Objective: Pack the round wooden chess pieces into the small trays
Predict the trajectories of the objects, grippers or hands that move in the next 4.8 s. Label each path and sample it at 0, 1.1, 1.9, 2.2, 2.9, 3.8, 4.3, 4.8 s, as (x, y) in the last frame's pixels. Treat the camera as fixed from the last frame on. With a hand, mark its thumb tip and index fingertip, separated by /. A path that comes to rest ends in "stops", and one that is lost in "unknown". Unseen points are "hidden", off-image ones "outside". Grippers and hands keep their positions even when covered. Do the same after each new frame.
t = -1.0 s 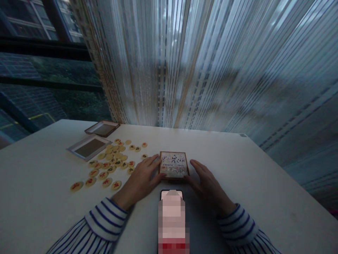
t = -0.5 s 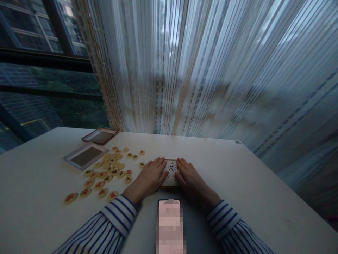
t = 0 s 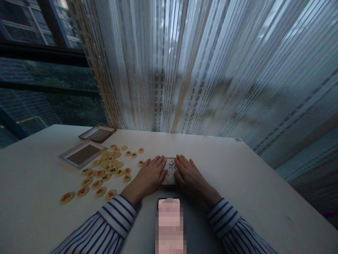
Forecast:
closed printed chess box: (170, 171) (170, 172) (170, 171) (171, 171) (171, 171) (174, 167) (177, 166) (181, 163)
left hand: (166, 170)/(167, 161) (159, 165)/(162, 162) (159, 164)/(159, 160) (160, 165)/(157, 159) (162, 166)/(159, 161) (162, 164)/(167, 161) (164, 162)/(168, 163) (169, 160)/(172, 162)
right hand: (175, 173)/(173, 160) (182, 173)/(178, 173) (183, 173)/(179, 175) (183, 174)/(180, 175) (183, 173)/(180, 173) (187, 164)/(183, 163) (190, 163)/(187, 162) (194, 160)/(193, 159)

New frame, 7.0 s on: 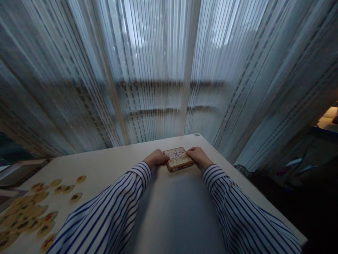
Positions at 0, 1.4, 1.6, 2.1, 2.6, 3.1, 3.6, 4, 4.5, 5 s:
left hand: (170, 157)/(168, 157) (174, 172)/(171, 158) (173, 176)/(170, 159) (170, 175)/(171, 162) (158, 173)/(158, 162) (101, 206)/(109, 191) outside outside outside outside
right hand: (184, 151)/(185, 151) (185, 159)/(181, 158) (185, 161)/(182, 156) (186, 168)/(183, 160) (188, 164)/(185, 158) (140, 215)/(140, 197) outside/(106, 246) outside outside/(95, 246) (93, 229)/(99, 216)

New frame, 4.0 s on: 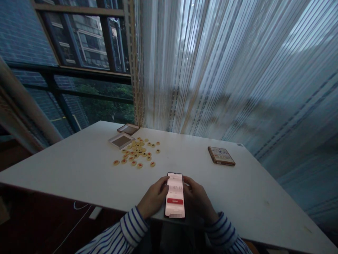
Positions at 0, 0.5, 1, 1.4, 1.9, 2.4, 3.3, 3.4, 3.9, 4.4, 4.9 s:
white tray with brown bottom: (121, 141) (121, 141) (121, 141) (121, 141) (121, 141) (121, 141) (119, 134) (120, 133) (129, 132) (158, 137) (177, 147)
left hand: (169, 185)/(173, 178) (169, 181)/(173, 174) (148, 172)/(151, 173) (129, 158)/(133, 158) (112, 151)/(113, 149) (109, 141)/(110, 145) (109, 138)/(107, 135) (109, 137)/(108, 135) (117, 136)/(117, 133) (146, 140)/(148, 137) (167, 150)/(168, 146)
right hand: (183, 185)/(177, 178) (184, 181)/(179, 174) (180, 165)/(179, 163) (160, 155)/(158, 154) (143, 146)/(140, 148) (137, 137)/(137, 141) (129, 132)/(128, 134) (130, 132)/(129, 132) (138, 133)/(138, 131) (166, 143)/(167, 137) (184, 156)/(185, 150)

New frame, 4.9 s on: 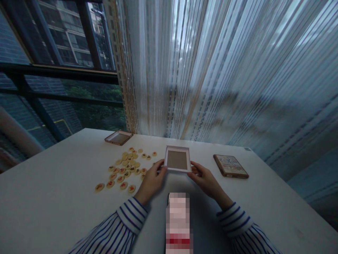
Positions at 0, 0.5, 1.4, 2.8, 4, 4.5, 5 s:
white tray with brown bottom: (177, 159) (181, 168) (180, 171) stops
left hand: (166, 167)/(166, 160) (171, 178)/(173, 170) (169, 181)/(170, 172) (155, 169)/(155, 164) (131, 192)/(129, 198) (132, 201)/(134, 199) (130, 201)/(132, 199)
right hand: (188, 173)/(188, 162) (193, 181)/(190, 170) (191, 184)/(189, 173) (191, 183)/(191, 170) (186, 189)/(186, 185) (175, 192)/(171, 184) (164, 192)/(160, 186)

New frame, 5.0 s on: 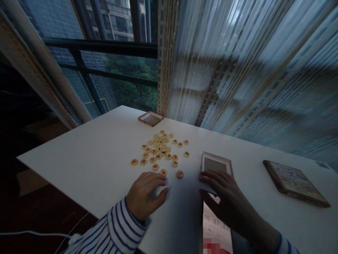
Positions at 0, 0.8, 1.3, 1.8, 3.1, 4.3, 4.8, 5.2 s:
round wooden chess piece with red character: (134, 162) (134, 162) (134, 162) (134, 163) (194, 161) (221, 163) (235, 179) (233, 183)
left hand: (166, 187)/(168, 186) (142, 175)/(144, 170) (138, 165)/(134, 156) (137, 163)/(135, 160) (194, 166)/(197, 154) (206, 168)/(207, 163) (201, 179)/(205, 178) (200, 181)/(204, 180)
right hand: (203, 189)/(197, 181) (179, 187)/(173, 178) (177, 184)/(171, 175) (175, 184)/(168, 175) (202, 169)/(195, 162) (223, 170)/(217, 160) (236, 183)/(232, 175) (234, 188)/(231, 180)

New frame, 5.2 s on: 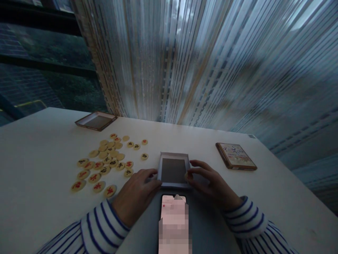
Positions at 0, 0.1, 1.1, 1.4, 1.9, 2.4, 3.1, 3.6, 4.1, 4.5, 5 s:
round wooden chess piece with red character: (189, 176) (188, 177) (188, 181) stops
right hand: (190, 181)/(187, 173) (190, 182)/(186, 174) (188, 185)/(186, 178) (189, 186)/(186, 178) (191, 183)/(185, 179) (191, 183)/(186, 180) (192, 188)/(188, 182) (191, 187)/(187, 182) (191, 189)/(187, 178) stops

